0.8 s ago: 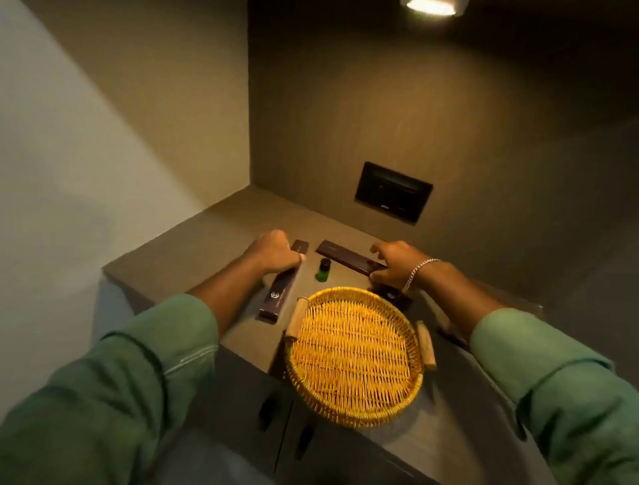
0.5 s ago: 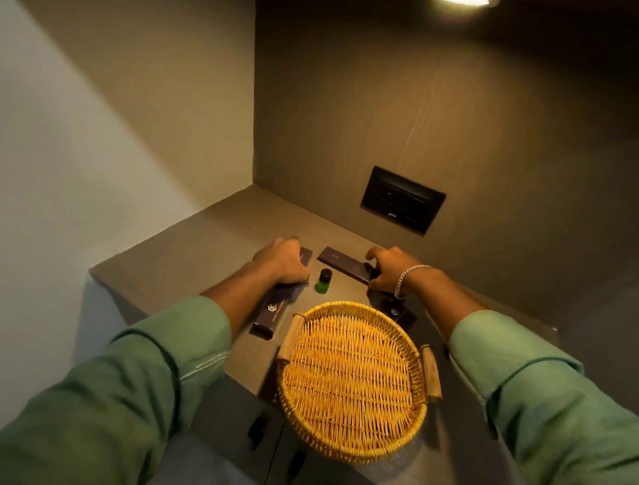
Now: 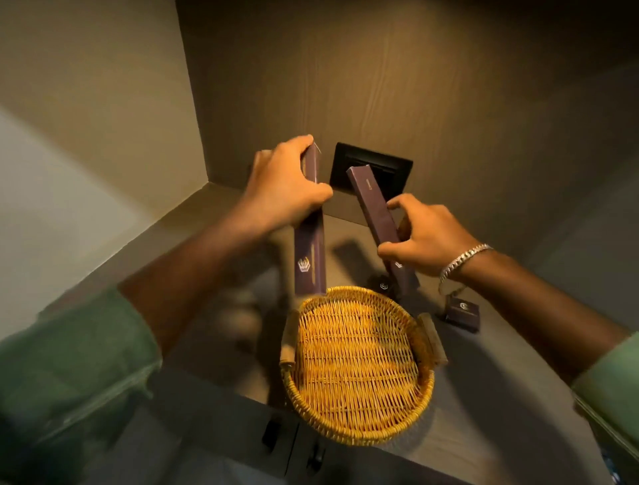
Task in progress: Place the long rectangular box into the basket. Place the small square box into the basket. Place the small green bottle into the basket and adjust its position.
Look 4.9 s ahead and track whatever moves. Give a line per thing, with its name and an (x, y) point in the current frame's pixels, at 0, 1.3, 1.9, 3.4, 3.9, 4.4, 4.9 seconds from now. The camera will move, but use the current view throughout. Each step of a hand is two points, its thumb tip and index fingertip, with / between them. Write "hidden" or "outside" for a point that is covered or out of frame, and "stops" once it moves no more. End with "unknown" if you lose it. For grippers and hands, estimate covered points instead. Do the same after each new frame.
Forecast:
long dark purple box: (310, 225) (326, 347) stops
long flat dark purple box: (381, 228) (393, 351) stops
small square purple box: (382, 286) (382, 286) (400, 294) (354, 347) stops
small square purple box: (462, 313) hidden (467, 313) (363, 402) stops
small green bottle with black cap: (306, 269) (306, 269) (306, 269) (306, 269) (301, 270) (359, 299) (352, 316)
left hand: (328, 190)/(307, 135) (371, 275)/(354, 226) (419, 291)/(406, 266) (299, 343)/(299, 329) (301, 349)/(297, 330) (306, 354)/(303, 340) (308, 357)/(305, 342)
right hand: (376, 253)/(385, 205) (442, 299)/(447, 271) (466, 330)/(462, 300) (339, 262)/(330, 251) (292, 258)/(299, 250) (358, 301)/(350, 292) (350, 320)/(341, 295)

